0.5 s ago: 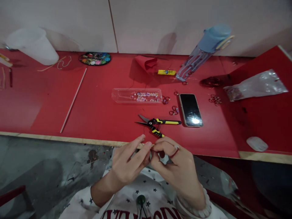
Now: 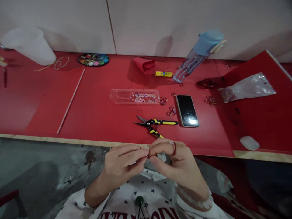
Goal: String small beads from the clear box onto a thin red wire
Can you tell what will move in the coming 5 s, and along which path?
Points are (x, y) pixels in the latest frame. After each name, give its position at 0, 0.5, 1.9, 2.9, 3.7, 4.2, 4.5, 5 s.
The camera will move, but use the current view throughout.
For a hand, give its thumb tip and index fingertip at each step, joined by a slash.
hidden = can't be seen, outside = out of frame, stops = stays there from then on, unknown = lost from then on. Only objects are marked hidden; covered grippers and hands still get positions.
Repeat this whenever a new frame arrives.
thin red wire with beads: (148, 155) (148, 159) (152, 168) (153, 165) (152, 173) (155, 180) (156, 176) (149, 162)
left hand: (143, 153)/(148, 155) (145, 156)/(149, 158) (150, 168)/(147, 169) (152, 163)/(151, 171) (153, 163)/(153, 171) (155, 172)/(154, 180) (152, 172)/(149, 182) (143, 157)/(142, 166)
right hand: (149, 156)/(147, 160) (149, 159)/(147, 163) (164, 166)/(168, 178) (158, 161)/(151, 167) (158, 166)/(152, 172) (157, 173)/(166, 184) (163, 171)/(169, 188) (169, 159)/(170, 166)

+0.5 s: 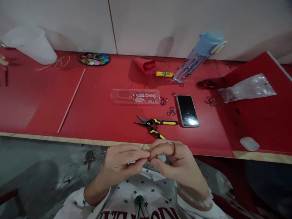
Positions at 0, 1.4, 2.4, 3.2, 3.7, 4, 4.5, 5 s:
thin red wire with beads: (149, 158) (153, 167) (154, 164) (152, 171) (156, 179) (157, 175) (149, 161) (145, 151)
left hand: (146, 155)/(150, 157) (151, 167)/(148, 168) (153, 161)/(152, 170) (153, 162)/(153, 170) (156, 171)/(155, 179) (153, 171)/(149, 181) (143, 156)/(142, 165) (140, 144)/(140, 152)
right hand: (150, 158)/(148, 162) (165, 165)/(169, 177) (159, 160)/(152, 166) (159, 165)/(153, 171) (158, 172)/(167, 183) (164, 170)/(170, 186) (170, 158)/(171, 165) (178, 152)/(180, 149)

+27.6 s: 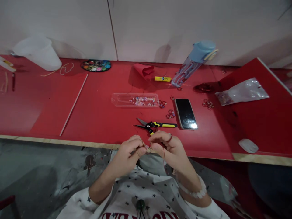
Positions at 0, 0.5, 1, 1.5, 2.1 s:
thin red wire with beads: (147, 148) (149, 157) (147, 156) (147, 155) (146, 152)
left hand: (147, 147)/(141, 156) (149, 156)/(150, 161) (145, 159)/(145, 164) (143, 157)/(146, 160) (143, 152)/(146, 156)
right hand: (150, 143)/(149, 143) (149, 143)/(153, 159) (151, 155)/(146, 153) (152, 153)/(147, 153) (147, 151)/(149, 154)

